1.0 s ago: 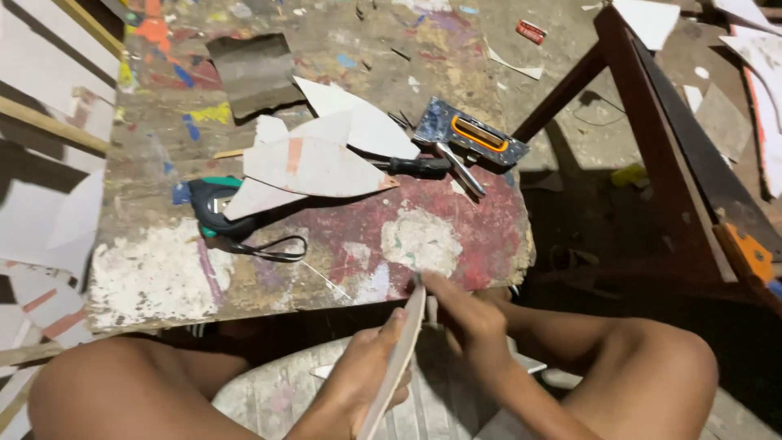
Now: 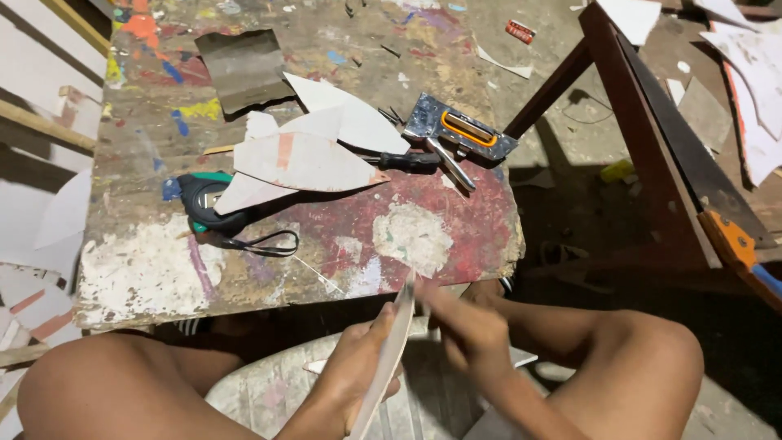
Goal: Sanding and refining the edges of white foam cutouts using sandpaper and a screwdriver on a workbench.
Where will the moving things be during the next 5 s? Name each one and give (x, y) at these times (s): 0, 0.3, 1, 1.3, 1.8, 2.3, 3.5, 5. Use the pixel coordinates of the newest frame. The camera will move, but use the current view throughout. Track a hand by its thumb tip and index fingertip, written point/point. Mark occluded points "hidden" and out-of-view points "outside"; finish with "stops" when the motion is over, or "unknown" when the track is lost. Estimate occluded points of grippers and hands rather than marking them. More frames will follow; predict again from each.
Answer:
white leaf-shaped foam cutout: (389, 358) (392, 355) (385, 357) (382, 343) (367, 355) (379, 339) (374, 349) (388, 331)
small folded dark sandpaper piece: (409, 285) (394, 323) (400, 301) (378, 358) (393, 283) (403, 274) (422, 294) (404, 317)
left hand: (387, 303)/(404, 335) (388, 300)/(419, 325) (391, 295)/(391, 330) (391, 287)/(391, 326) (391, 308)/(394, 325) (381, 290)/(393, 323) (389, 314)/(386, 297) (394, 299)/(393, 304)
right hand: (458, 334)/(420, 294) (436, 340)/(403, 311) (442, 335)/(410, 305) (412, 371)/(387, 351) (435, 321)/(402, 282) (440, 303)/(418, 277) (431, 300)/(421, 294) (419, 325)/(423, 311)

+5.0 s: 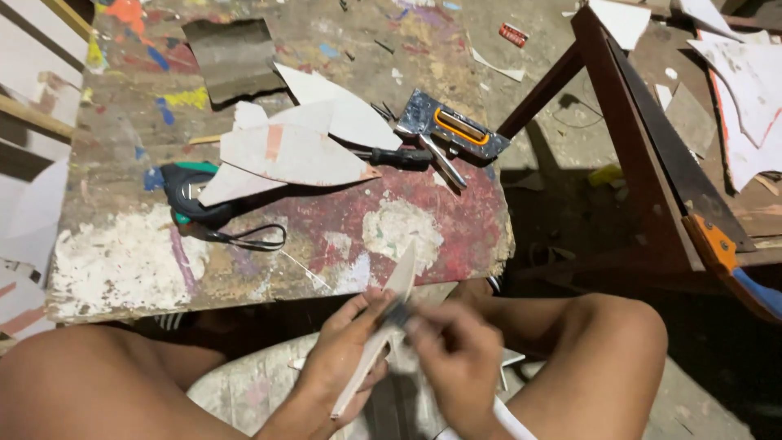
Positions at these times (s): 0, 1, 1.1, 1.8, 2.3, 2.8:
white leaf-shaped foam cutout: (380, 330) (383, 329) (381, 328) (381, 325) (377, 326) (383, 277)
small folded dark sandpaper piece: (397, 315) (408, 293) (392, 316) (357, 369) (442, 275) (453, 281)
left hand: (386, 298)/(385, 303) (392, 297)/(386, 306) (385, 294)/(380, 304) (388, 293)/(379, 303) (385, 298)/(380, 304) (395, 319)/(379, 257)
right hand: (412, 324)/(416, 310) (421, 300)/(424, 282) (411, 325)/(407, 316) (378, 380)/(372, 364) (454, 280)/(449, 261) (469, 278)/(458, 263)

